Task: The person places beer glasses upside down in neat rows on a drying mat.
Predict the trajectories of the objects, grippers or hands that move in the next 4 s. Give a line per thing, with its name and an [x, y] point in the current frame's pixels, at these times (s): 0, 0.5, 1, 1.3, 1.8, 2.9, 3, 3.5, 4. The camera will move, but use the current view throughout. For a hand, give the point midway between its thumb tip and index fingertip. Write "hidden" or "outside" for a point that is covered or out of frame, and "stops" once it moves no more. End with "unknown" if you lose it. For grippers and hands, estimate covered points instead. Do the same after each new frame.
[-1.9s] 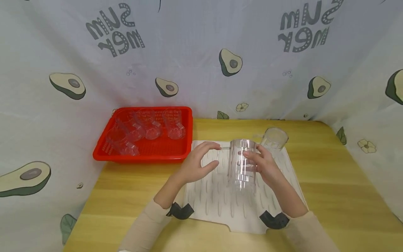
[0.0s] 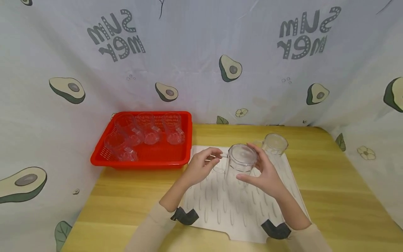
clear beer mug with handle: [240, 165] [240, 163] [241, 160] [240, 159] [240, 155] [240, 153] stops
left hand: [228, 158] [229, 156] [231, 154] [231, 152] [231, 149] [232, 144] stops
right hand: [251, 160] [251, 159] [251, 157] [251, 155] [250, 151] [250, 147] stops

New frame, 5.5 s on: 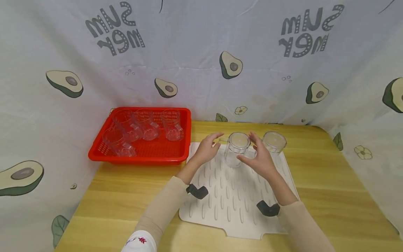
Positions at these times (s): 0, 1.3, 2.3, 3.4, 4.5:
clear beer mug with handle: [120, 145] [120, 145] [120, 145] [115, 142] [116, 136]
left hand: [230, 139] [174, 135] [129, 143] [132, 149] [119, 139]
right hand: [253, 145] [270, 173] [278, 188] [279, 193] [278, 195]

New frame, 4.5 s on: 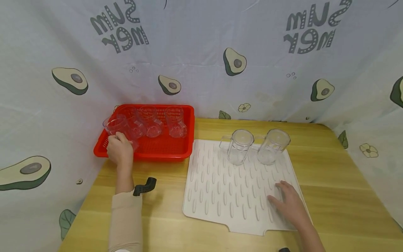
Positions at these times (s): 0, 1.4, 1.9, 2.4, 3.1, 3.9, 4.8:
clear beer mug with handle: [121, 133] [153, 126] [164, 126] [174, 126] [193, 130] [208, 140] [216, 145]
left hand: [124, 136] [150, 132] [158, 131] [166, 131] [182, 134] [197, 142] [204, 149]

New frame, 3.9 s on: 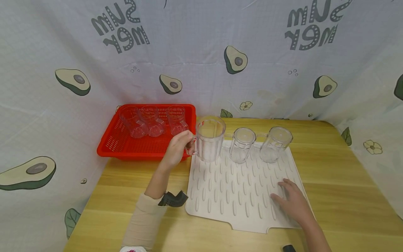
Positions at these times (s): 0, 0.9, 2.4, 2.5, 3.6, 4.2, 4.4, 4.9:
clear beer mug with handle: [210, 139] [217, 144] [224, 151] [224, 151] [227, 154] [229, 157] [231, 158] [234, 162]
left hand: [198, 141] [206, 147] [213, 152] [214, 153] [216, 156] [218, 159] [219, 161] [223, 166]
right hand: [284, 191] [284, 191] [274, 171] [271, 169] [247, 164] [247, 167] [246, 165] [249, 153]

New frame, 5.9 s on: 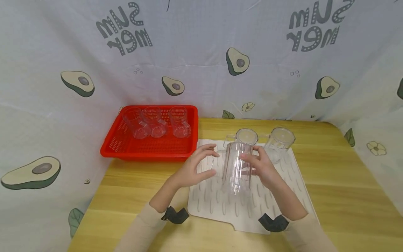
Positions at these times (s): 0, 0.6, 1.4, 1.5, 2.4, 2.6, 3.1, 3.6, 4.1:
clear beer mug with handle: [237, 168] [233, 158] [222, 151] [221, 150] [219, 149] stops
left hand: [225, 165] [223, 149] [216, 139] [216, 138] [216, 136] [216, 137] [216, 137] [216, 137] [206, 130]
right hand: [253, 151] [244, 150] [232, 146] [231, 146] [228, 145] [228, 145] [228, 145] [228, 144] [233, 149]

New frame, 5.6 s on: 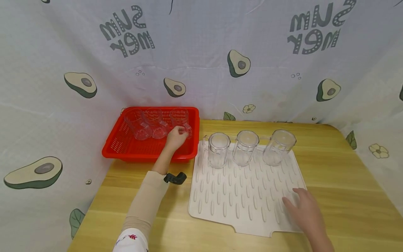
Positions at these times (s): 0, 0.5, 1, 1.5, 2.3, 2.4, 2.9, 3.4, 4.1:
left hand: [193, 131] [195, 132] [197, 131] [196, 131] [189, 126] [188, 126] [185, 126] [183, 124] [176, 124]
right hand: [298, 195] [296, 201] stops

